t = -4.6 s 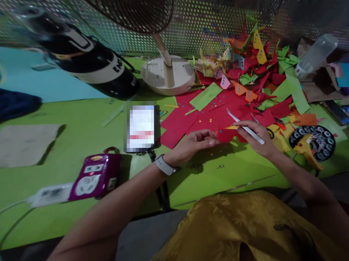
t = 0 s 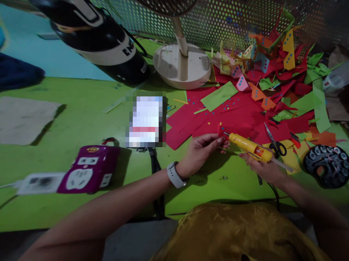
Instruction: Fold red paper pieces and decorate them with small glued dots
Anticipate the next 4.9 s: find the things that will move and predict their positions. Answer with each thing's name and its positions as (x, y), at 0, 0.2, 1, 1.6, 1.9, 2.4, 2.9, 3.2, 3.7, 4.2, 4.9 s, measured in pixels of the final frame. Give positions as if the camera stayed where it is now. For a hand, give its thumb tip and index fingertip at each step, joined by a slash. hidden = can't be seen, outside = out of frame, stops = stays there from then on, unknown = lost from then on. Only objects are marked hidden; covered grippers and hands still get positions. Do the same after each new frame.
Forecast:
folded red paper piece: (225, 133) (225, 133) (231, 133) (235, 133) (233, 133) stops
metal tweezers: (258, 175) (258, 175) (258, 175) (258, 175) (258, 160) (275, 129) (239, 107) (248, 95) (250, 97) (248, 81) (253, 92)
yellow hot glue gun: hidden (251, 148) (318, 170) (320, 178) (318, 174) stops
green paper rectangle: (219, 96) (219, 96) (219, 96) (219, 96) (219, 96) (219, 96) (219, 96) (219, 96) (219, 96) (215, 89) (214, 94)
left hand: (225, 140)/(226, 141) (225, 140)/(226, 140) (223, 138)/(219, 136) (225, 141)/(223, 140) stops

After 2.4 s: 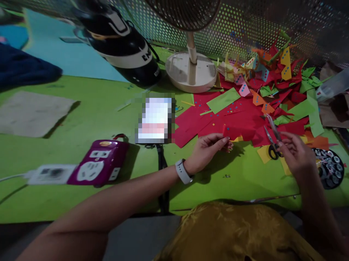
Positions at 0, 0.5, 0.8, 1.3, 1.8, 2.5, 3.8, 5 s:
metal tweezers: (274, 130) (242, 110) (250, 100) (252, 102) (250, 88) (256, 97) (260, 101) (249, 108)
green paper rectangle: (224, 100) (224, 100) (224, 100) (224, 100) (219, 94) (218, 98) stops
right hand: (277, 143)/(278, 135) (253, 108)/(252, 105) (260, 99)/(259, 98) (259, 102)/(261, 101) (257, 90)/(262, 90) (258, 94)/(261, 92) (245, 101)/(244, 103) (237, 106)/(237, 108)

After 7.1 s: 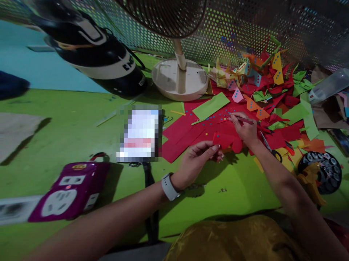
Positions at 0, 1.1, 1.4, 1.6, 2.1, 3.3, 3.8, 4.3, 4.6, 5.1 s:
metal tweezers: (242, 120) (261, 124) (253, 156) (248, 158) (246, 162) (245, 160) (246, 160) (246, 159) (248, 160) (258, 176)
right hand: (231, 116)/(228, 116) (243, 119)/(240, 116) (236, 146)/(227, 147) (233, 148)/(223, 149) (229, 151)/(223, 152) (230, 150)/(224, 149) (231, 149)/(226, 150) (231, 151)/(223, 146) (233, 150)/(227, 148) (250, 168)/(246, 164)

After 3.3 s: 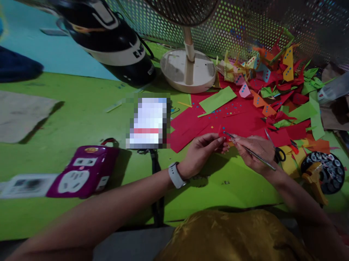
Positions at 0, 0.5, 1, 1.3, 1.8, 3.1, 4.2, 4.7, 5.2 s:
folded red paper piece: (226, 135) (227, 135) (226, 136) (227, 136) (231, 134) (234, 132) (231, 132) stops
metal tweezers: (252, 153) (253, 153) (253, 153) (255, 154) (262, 171) (260, 183) stops
yellow hot glue gun: (314, 178) (314, 178) (314, 178) (314, 178) (314, 178) (325, 174) (252, 152) stops
right hand: (236, 143)/(230, 142) (237, 143)/(232, 143) (237, 145)/(230, 138) (239, 144)/(234, 141) (254, 163)/(250, 158) (315, 181)/(326, 175) (241, 158)/(249, 160) stops

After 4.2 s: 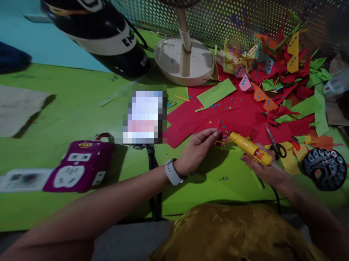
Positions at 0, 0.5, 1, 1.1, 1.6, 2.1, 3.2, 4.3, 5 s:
folded red paper piece: (229, 128) (229, 128) (230, 127) (230, 127) (232, 130) (233, 130) (236, 133) (232, 131) (232, 130)
metal tweezers: (258, 179) (258, 179) (258, 179) (258, 179) (258, 179) (258, 179) (270, 106) (241, 97) (242, 98)
yellow hot glue gun: (251, 149) (250, 149) (249, 149) (249, 150) (306, 160) (315, 168) (316, 175) stops
right hand: (240, 154)/(248, 157) (240, 154)/(245, 158) (241, 154)/(248, 158) (242, 156)/(248, 157) (297, 167)/(306, 166) (311, 176)/(320, 176) (271, 96)/(269, 104) (228, 95)/(228, 99) (229, 97)/(228, 103)

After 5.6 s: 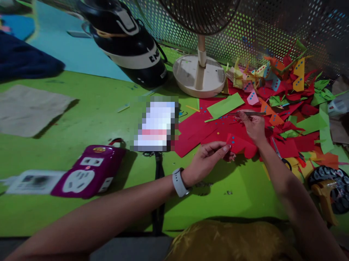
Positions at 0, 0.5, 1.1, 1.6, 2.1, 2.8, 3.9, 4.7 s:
metal tweezers: (251, 114) (250, 114) (250, 115) (251, 115) (251, 116) (272, 108) (264, 143) (265, 142)
left hand: (233, 148)/(232, 152) (234, 148)/(233, 152) (234, 148)/(232, 151) (234, 148)/(233, 152) (234, 147)/(232, 152) (231, 143)/(229, 144) stops
right hand: (239, 111)/(236, 114) (238, 113)/(236, 115) (240, 112)/(238, 115) (240, 112)/(238, 115) (240, 112)/(238, 116) (262, 101)/(257, 107) (249, 139)/(245, 140) (257, 137)/(253, 141)

